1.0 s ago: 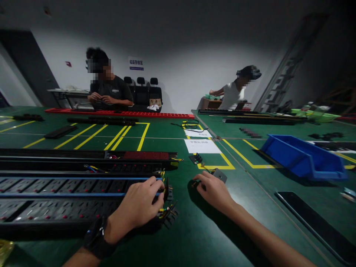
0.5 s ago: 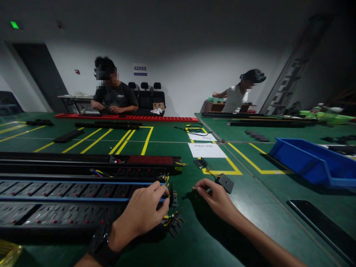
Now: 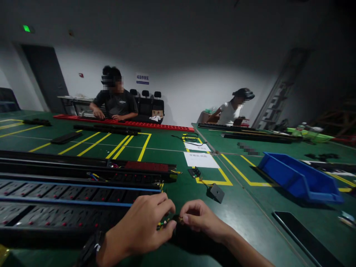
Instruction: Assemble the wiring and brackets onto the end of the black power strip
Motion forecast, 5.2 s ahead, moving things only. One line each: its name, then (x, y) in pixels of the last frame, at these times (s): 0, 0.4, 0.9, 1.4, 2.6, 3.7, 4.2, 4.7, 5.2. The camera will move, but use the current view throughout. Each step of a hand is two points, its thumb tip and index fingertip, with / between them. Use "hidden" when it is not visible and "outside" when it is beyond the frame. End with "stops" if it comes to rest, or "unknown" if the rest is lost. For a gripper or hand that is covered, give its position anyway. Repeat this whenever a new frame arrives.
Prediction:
short wire with brass terminal: (179, 219) (181, 216) (168, 216) (170, 212) (170, 217) stops
left hand: (170, 222)/(171, 218) (174, 216)/(176, 216) (155, 177)/(155, 178) (155, 177)/(157, 179) (164, 178)/(164, 179) (163, 178)/(159, 182) stops
right hand: (182, 219)/(181, 221) (184, 216)/(180, 214) (185, 210)/(180, 206) stops

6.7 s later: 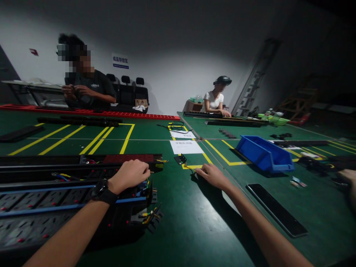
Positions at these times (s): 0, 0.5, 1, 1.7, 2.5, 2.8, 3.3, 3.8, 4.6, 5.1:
dark grey square end cap: (200, 173) (199, 171) (199, 177) (168, 173) (151, 182) (152, 183) (158, 185) stops
right hand: (196, 169)/(201, 175) (198, 166)/(198, 164) (192, 167)/(193, 177) (176, 193)/(171, 178) (160, 189)/(148, 181) (162, 189)/(148, 181) (164, 184)/(160, 183) (162, 185)/(153, 182) stops

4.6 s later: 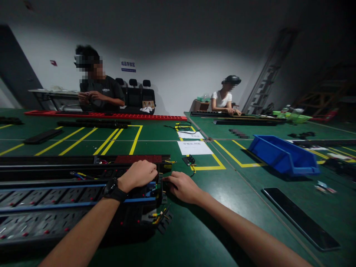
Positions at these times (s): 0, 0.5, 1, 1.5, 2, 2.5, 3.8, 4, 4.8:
short yellow-green ground wire: (194, 170) (194, 170) (194, 170) (194, 170) (194, 170) (194, 170) (192, 167) (190, 166) (174, 165)
right hand: (170, 185)/(163, 182) (170, 185)/(164, 182) (171, 185)/(165, 182) (170, 185)/(166, 183) (170, 186)/(166, 183) (170, 186)/(166, 183) (189, 161)/(190, 161) (192, 166)/(191, 165) (177, 167)/(177, 164)

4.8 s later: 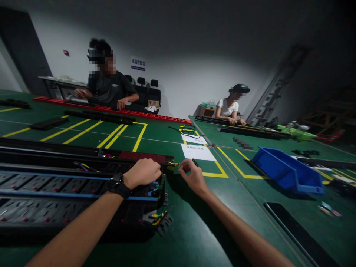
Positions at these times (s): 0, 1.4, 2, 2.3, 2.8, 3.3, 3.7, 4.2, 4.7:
black end cap with tabs: (192, 163) (192, 163) (194, 160) (192, 159) (187, 164) (185, 163) (183, 164) stops
right hand: (180, 169)/(180, 166) (200, 156)/(197, 156) (197, 156)/(192, 158) (193, 158)/(191, 155) (183, 168)/(183, 162) (178, 166)/(183, 161) (177, 166)/(181, 165) stops

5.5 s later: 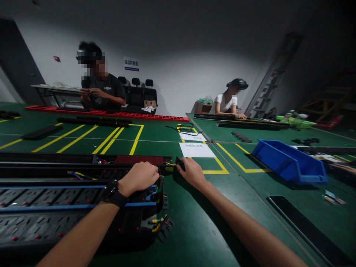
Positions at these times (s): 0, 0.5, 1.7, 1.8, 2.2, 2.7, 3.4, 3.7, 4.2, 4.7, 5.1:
right hand: (179, 165)/(180, 161) (178, 167)/(178, 165) (178, 167)/(178, 165) (178, 167)/(178, 164) (179, 165)/(178, 168) stops

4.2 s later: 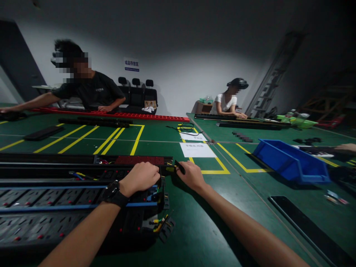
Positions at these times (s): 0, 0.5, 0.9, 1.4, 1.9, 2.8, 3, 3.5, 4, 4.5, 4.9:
left hand: (156, 173)/(154, 179) (156, 173)/(154, 179) (156, 173)/(154, 179) (156, 173)/(154, 179) (156, 173)/(154, 179) (155, 172)/(153, 179) (155, 171)/(153, 178) (166, 190)/(162, 199) outside outside outside
right hand: (179, 168)/(178, 168) (178, 168)/(178, 168) (179, 168)/(178, 168) (179, 169)/(178, 168) (179, 169)/(178, 165) (190, 155)/(187, 162) (204, 177)/(200, 182) (228, 238)/(223, 242) (228, 250)/(222, 247) (167, 243)/(161, 225) (236, 241)/(229, 228)

